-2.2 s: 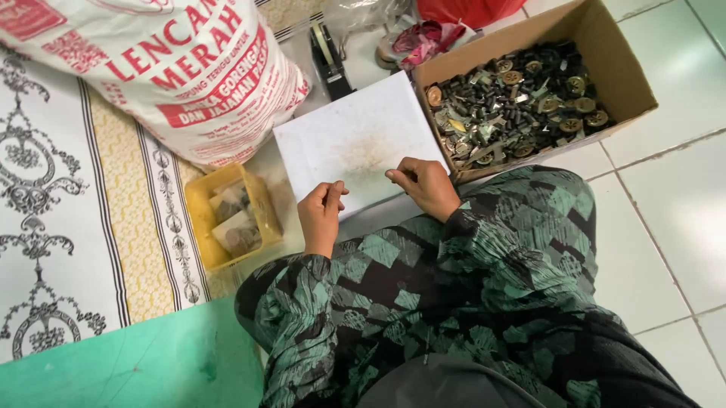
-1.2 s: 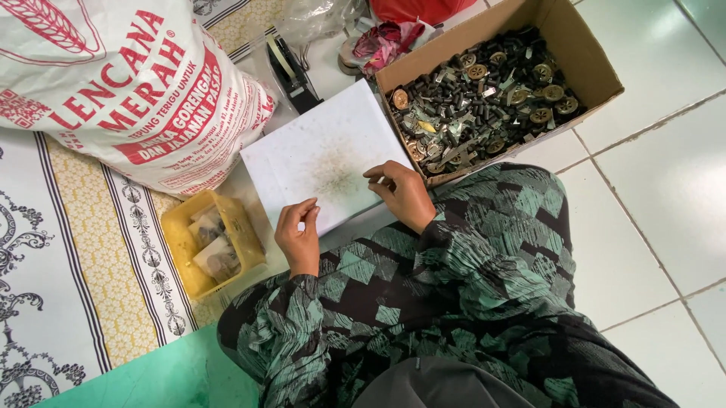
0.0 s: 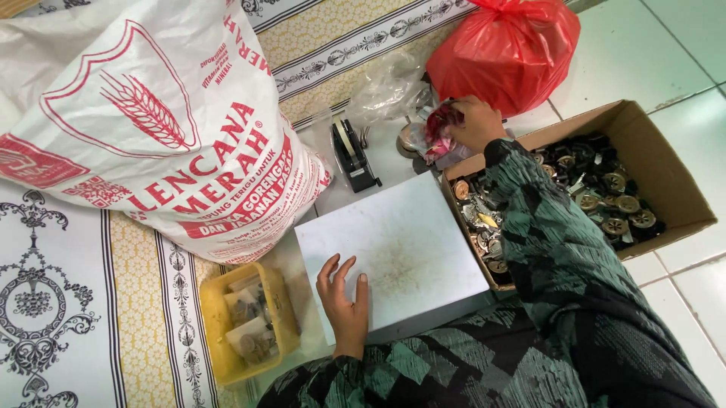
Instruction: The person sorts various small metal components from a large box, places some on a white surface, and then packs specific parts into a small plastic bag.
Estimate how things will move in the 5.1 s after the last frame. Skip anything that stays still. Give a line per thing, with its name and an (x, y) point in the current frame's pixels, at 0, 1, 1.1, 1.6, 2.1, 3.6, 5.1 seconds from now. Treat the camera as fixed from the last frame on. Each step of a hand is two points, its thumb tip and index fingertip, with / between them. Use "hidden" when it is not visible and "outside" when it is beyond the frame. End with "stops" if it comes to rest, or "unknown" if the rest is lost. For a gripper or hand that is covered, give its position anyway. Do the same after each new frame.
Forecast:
pink-red cloth rag: (442, 125) (366, 376) (376, 381) (437, 403) outside outside (377, 377)
left hand: (361, 277)/(355, 259) (334, 360)/(343, 316) (326, 364)/(333, 321) outside/(444, 369) outside/(376, 349) (402, 388)/(392, 370) (386, 345)/(409, 339)
right hand: (447, 129)/(450, 105) outside/(373, 396) outside/(376, 395) outside/(447, 344) outside outside outside

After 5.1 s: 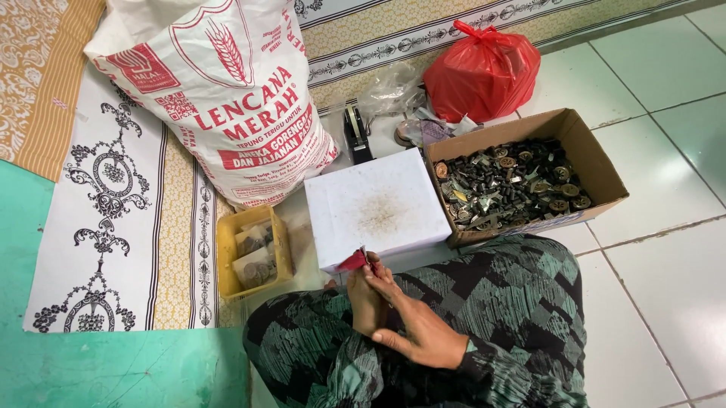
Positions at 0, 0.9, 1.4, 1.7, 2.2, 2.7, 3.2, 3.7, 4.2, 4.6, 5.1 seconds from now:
pink-red cloth rag: (354, 261) (379, 253) (415, 266) (397, 259) (401, 276) (422, 255) (397, 222) (413, 261) (422, 241) (455, 124) (438, 131)
left hand: (365, 262)/(383, 257) (374, 251)/(366, 231) (427, 295)/(415, 269) (416, 273)/(403, 239) (413, 258)/(376, 227) (438, 284)/(414, 239) (419, 280)/(406, 235) (417, 268)/(412, 258) (376, 239)/(378, 227) (370, 226)/(372, 219) (403, 205)/(404, 196)
right hand: (373, 336)/(369, 276) (389, 305)/(380, 263) (432, 242)/(421, 205) (416, 264)/(406, 238) (413, 268)/(405, 259) (444, 229)/(421, 257) (409, 266)/(401, 229) (412, 251)/(399, 231) (424, 241)/(422, 220) (447, 126)/(458, 109) (486, 149)/(486, 149)

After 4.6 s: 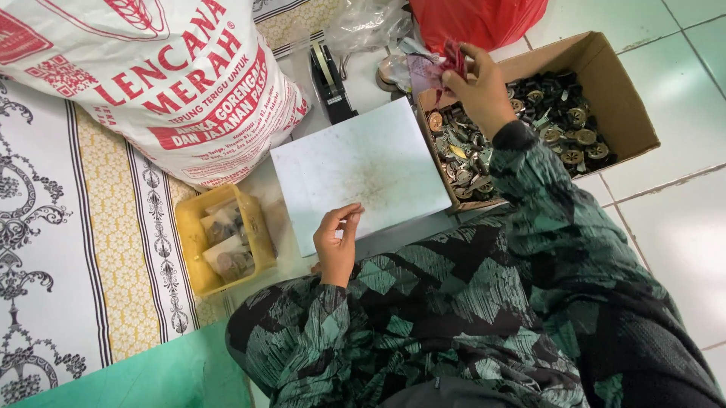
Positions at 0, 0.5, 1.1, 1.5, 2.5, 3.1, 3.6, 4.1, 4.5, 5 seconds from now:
pink-red cloth rag: (451, 61) (430, 71) stops
flat silver metal plate: hidden hidden hidden hidden (460, 127) (375, 187) stops
left hand: (356, 215)/(358, 205) (396, 191)/(396, 176) (456, 149)/(458, 143) (455, 146)/(458, 143) (464, 128)/(467, 117) (358, 182)/(358, 169) (311, 174)/(281, 161) (312, 179)/(279, 159) (372, 158)/(354, 127) (462, 164)/(473, 141)
right hand: (448, 74)/(460, 47) (494, 99)/(494, 98) (503, 146)/(499, 146) (503, 155)/(506, 159) (473, 129)/(468, 128) (383, 184)/(380, 174) (397, 171)/(400, 139) (398, 173)/(403, 134) (457, 141)/(454, 127) (492, 172)/(490, 156)

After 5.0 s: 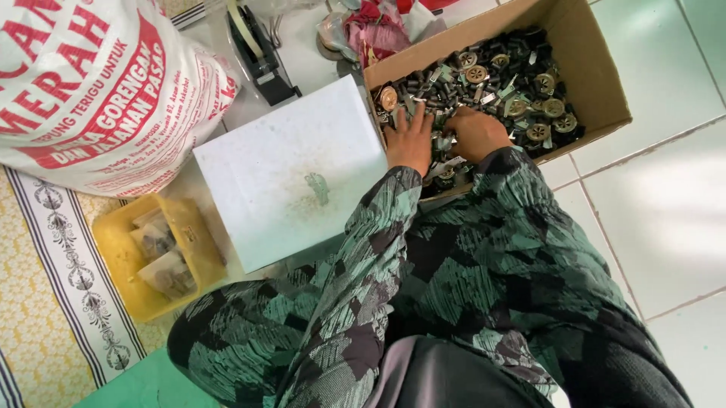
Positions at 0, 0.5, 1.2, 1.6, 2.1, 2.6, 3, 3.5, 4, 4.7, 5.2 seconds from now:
slim silver metal lever: hidden hidden hidden hidden hidden hidden hidden (339, 167) (296, 200) (301, 195) (305, 192)
left hand: (418, 142)/(429, 115) (413, 134)/(417, 148) (413, 138)/(420, 126) (435, 154)/(431, 135) (422, 146)/(419, 128) (421, 141)/(425, 133) (432, 119)/(437, 113) (335, 160)/(334, 149) (291, 196)/(288, 187) (298, 200)/(287, 186) (290, 196)/(277, 183)
right hand: (449, 151)/(447, 132) (476, 124)/(475, 119) (458, 132)/(459, 129) (452, 141)/(446, 128) (458, 130)/(456, 121) (453, 136)/(451, 131) (456, 126)/(453, 121) (457, 103)/(457, 103) (319, 195)/(312, 178) (314, 192)/(307, 185) (326, 184)/(320, 173)

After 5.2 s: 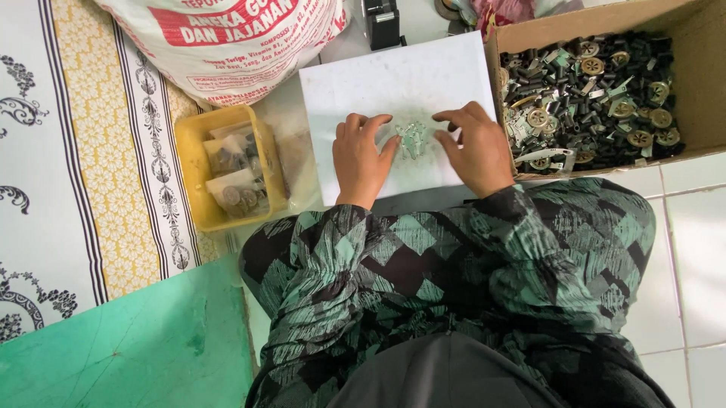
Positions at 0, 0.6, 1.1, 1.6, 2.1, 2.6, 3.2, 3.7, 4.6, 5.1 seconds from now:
shiny silver metal lever: hidden hidden hidden hidden hidden hidden hidden hidden (558, 95) (377, 158)
left hand: (395, 138)/(386, 121) (546, 112)/(549, 95) (508, 107)/(513, 99) (528, 117)/(561, 90) (513, 110)/(523, 95) (528, 153)/(530, 122) (533, 98)/(535, 89) (515, 146)/(512, 131) (566, 103)/(567, 89) (376, 150)/(369, 139)
right hand: (439, 132)/(437, 120) (591, 92)/(592, 83) (564, 118)/(556, 88) (606, 104)/(625, 74) (560, 126)/(551, 118) (559, 140)/(574, 103) (585, 102)/(609, 78) (570, 121)/(565, 111) (602, 92)/(618, 70) (503, 128)/(509, 120)

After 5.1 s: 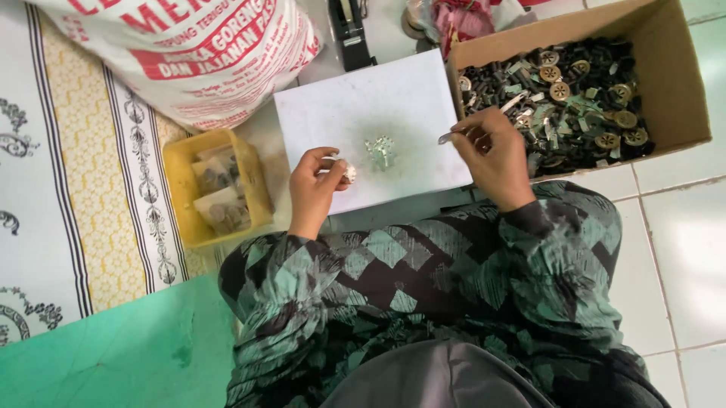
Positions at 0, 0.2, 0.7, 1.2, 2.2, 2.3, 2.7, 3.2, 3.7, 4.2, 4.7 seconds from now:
shiny silver metal lever: (345, 170) (355, 158) (350, 153) (364, 154) stops
thin grey metal strip: (447, 138) (391, 154) (365, 152) (372, 156) stops
left hand: (341, 163)/(335, 153) (350, 155)/(347, 146) (345, 151)/(341, 141) (356, 155)/(349, 135) (460, 133)/(464, 117) (497, 132)/(505, 112) (514, 164)/(541, 141) (506, 147)/(534, 138) (522, 151)/(535, 133) (527, 177)/(544, 148) (497, 126)/(504, 124)
right hand: (455, 137)/(459, 129) (393, 158)/(392, 153) (369, 163)/(369, 166) (388, 163)/(382, 157) (574, 87)/(576, 77) (586, 101)/(584, 92) (547, 136)/(555, 137) (559, 121)/(553, 123) (579, 123)/(568, 119) (562, 113)/(555, 115) (569, 125)/(570, 121)

